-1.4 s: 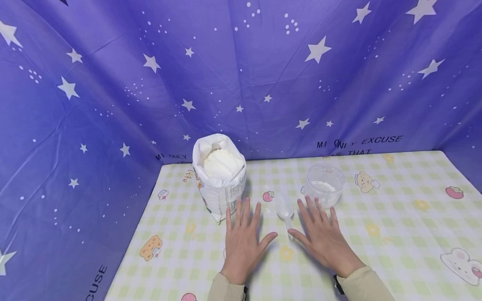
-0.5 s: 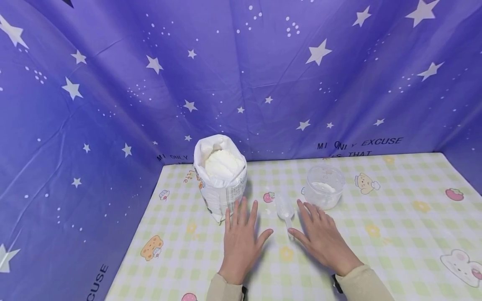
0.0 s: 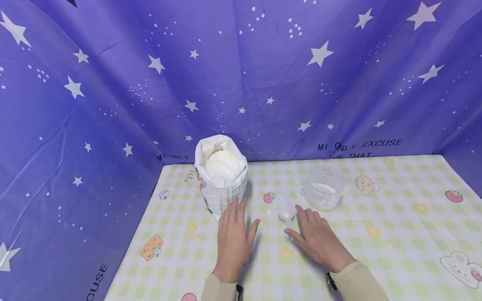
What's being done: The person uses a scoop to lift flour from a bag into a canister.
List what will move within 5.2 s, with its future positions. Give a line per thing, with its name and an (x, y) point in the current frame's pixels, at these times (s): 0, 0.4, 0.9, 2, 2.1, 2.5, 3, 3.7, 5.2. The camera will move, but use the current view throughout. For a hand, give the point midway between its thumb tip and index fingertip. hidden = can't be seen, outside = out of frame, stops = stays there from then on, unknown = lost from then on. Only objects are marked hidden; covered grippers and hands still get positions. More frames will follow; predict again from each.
clear plastic scoop: (286, 214) (286, 214) (284, 212) (284, 211) (284, 211) (285, 209) (284, 204) (284, 195) (273, 180)
left hand: (258, 211) (247, 209) (236, 206) (223, 194) stops
right hand: (298, 219) (296, 224) (296, 224) (302, 221) (302, 221) (302, 218) (302, 211) (302, 207) (293, 181)

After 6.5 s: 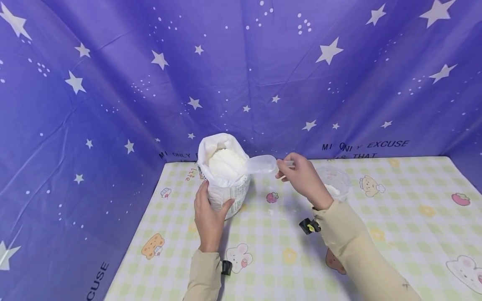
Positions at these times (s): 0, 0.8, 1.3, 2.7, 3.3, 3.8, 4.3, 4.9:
clear plastic scoop: (268, 165) (256, 162) (248, 163) (241, 167) (237, 168) (238, 168) (242, 166) (244, 164)
right hand: (285, 165) (271, 161) (261, 161) (254, 160) (251, 161) (254, 161) (261, 161) (265, 160)

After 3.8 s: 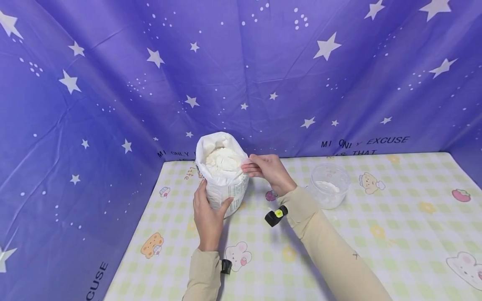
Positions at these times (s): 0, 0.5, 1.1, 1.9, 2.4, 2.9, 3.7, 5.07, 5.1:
clear plastic scoop: (236, 166) (240, 164) (242, 162) (243, 160) (248, 160) (256, 159) (278, 161) (311, 164) (312, 164)
right hand: (252, 159) (259, 159) (263, 159) (265, 158) (271, 157) (280, 159) (304, 162) (342, 169) (343, 170)

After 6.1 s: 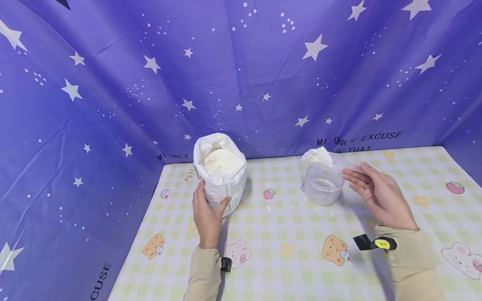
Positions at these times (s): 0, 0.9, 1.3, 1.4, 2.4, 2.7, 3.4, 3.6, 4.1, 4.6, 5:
clear plastic scoop: (331, 161) (342, 168) (344, 169) (344, 170) (345, 170) (345, 170) (343, 170) (343, 170) (344, 168) (345, 161) (334, 155)
right hand: (365, 167) (379, 170) (378, 171) (378, 170) (372, 166) (371, 164) (367, 163) (366, 162) (369, 160) (369, 155) (358, 149)

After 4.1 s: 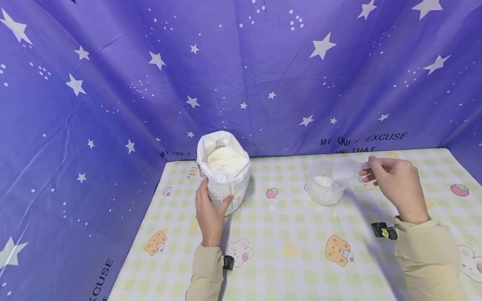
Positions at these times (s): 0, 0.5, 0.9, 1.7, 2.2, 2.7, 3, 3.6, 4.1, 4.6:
clear plastic scoop: (349, 169) (350, 162) (340, 155) (311, 154) (296, 153) (286, 152) (276, 152) (264, 152) (260, 152) (258, 154)
right hand: (374, 161) (375, 156) (364, 149) (332, 148) (315, 148) (306, 147) (295, 148) (283, 149) (279, 148) (276, 150)

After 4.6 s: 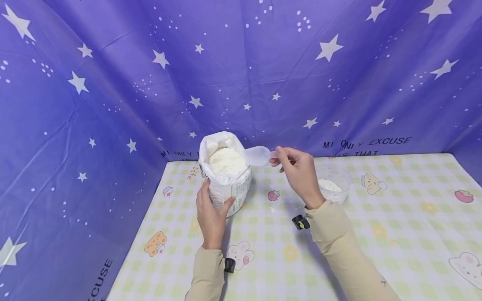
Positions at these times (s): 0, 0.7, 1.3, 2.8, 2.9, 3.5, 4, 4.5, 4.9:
clear plastic scoop: (262, 156) (258, 156) (256, 155) (253, 156) (251, 156) (245, 158) (238, 159) (232, 160) (233, 160)
right hand: (280, 152) (274, 153) (270, 153) (267, 155) (265, 155) (258, 155) (251, 156) (245, 156) (247, 155)

